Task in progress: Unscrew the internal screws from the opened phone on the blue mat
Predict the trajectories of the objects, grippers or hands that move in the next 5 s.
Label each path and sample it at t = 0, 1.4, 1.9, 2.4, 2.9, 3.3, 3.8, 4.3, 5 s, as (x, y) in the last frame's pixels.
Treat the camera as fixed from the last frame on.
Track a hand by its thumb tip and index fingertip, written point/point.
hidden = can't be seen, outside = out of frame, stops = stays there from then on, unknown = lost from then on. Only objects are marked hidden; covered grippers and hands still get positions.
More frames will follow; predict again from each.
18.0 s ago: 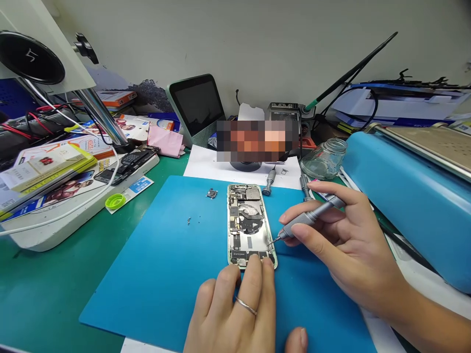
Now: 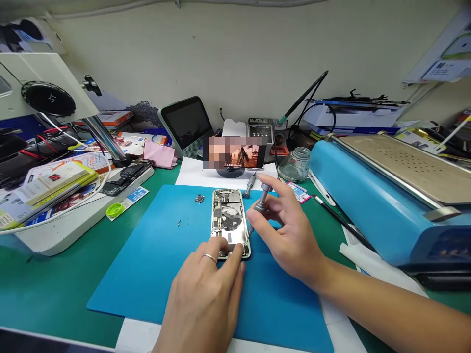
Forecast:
gray precision screwdriver: (260, 205) (259, 200) (257, 196) (261, 197) (269, 192) (283, 210) (283, 223) (282, 221) (284, 220)
left hand: (233, 261)/(242, 246) (239, 240)/(244, 250) (238, 237)/(241, 246) (240, 231)/(237, 248) (250, 248)/(253, 265) (227, 242)/(229, 261) (238, 232)/(240, 246) (242, 231)/(242, 245) (241, 231)/(243, 250)
right hand: (250, 209)/(253, 176) (249, 204)/(253, 171) (249, 203)/(253, 170) (250, 201)/(256, 169) (258, 197)/(269, 164) (267, 213)/(289, 178) (265, 226)/(292, 194) (267, 223)/(292, 193) (269, 223)/(295, 191)

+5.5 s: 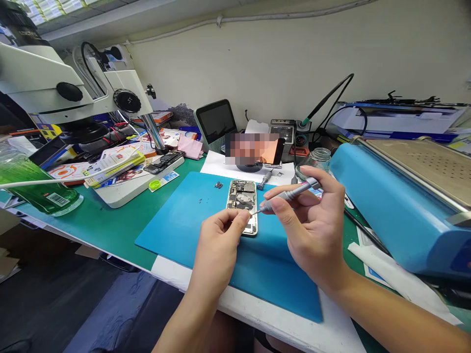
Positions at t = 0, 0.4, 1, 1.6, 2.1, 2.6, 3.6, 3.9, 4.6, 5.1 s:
gray precision screwdriver: (286, 196) (286, 196) (285, 196) (284, 196) (289, 194) (292, 191) (288, 190) (285, 191) (274, 196) (274, 196)
left hand: (251, 206)/(251, 224) (247, 207)/(252, 218) (250, 213)/(254, 222) (249, 212)/(255, 220) (241, 213)/(247, 214) (256, 231)/(258, 227) (253, 229)/(255, 233) (250, 231)/(252, 230) (248, 230)/(250, 231) (251, 228)/(252, 226)
right hand: (274, 197)/(299, 173) (273, 197)/(298, 173) (273, 198)/(296, 172) (272, 197)/(295, 171) (275, 195)/(299, 169) (278, 189)/(301, 166) (272, 191)/(293, 167) (271, 191)/(290, 167) (265, 207)/(274, 175) (271, 208)/(274, 169)

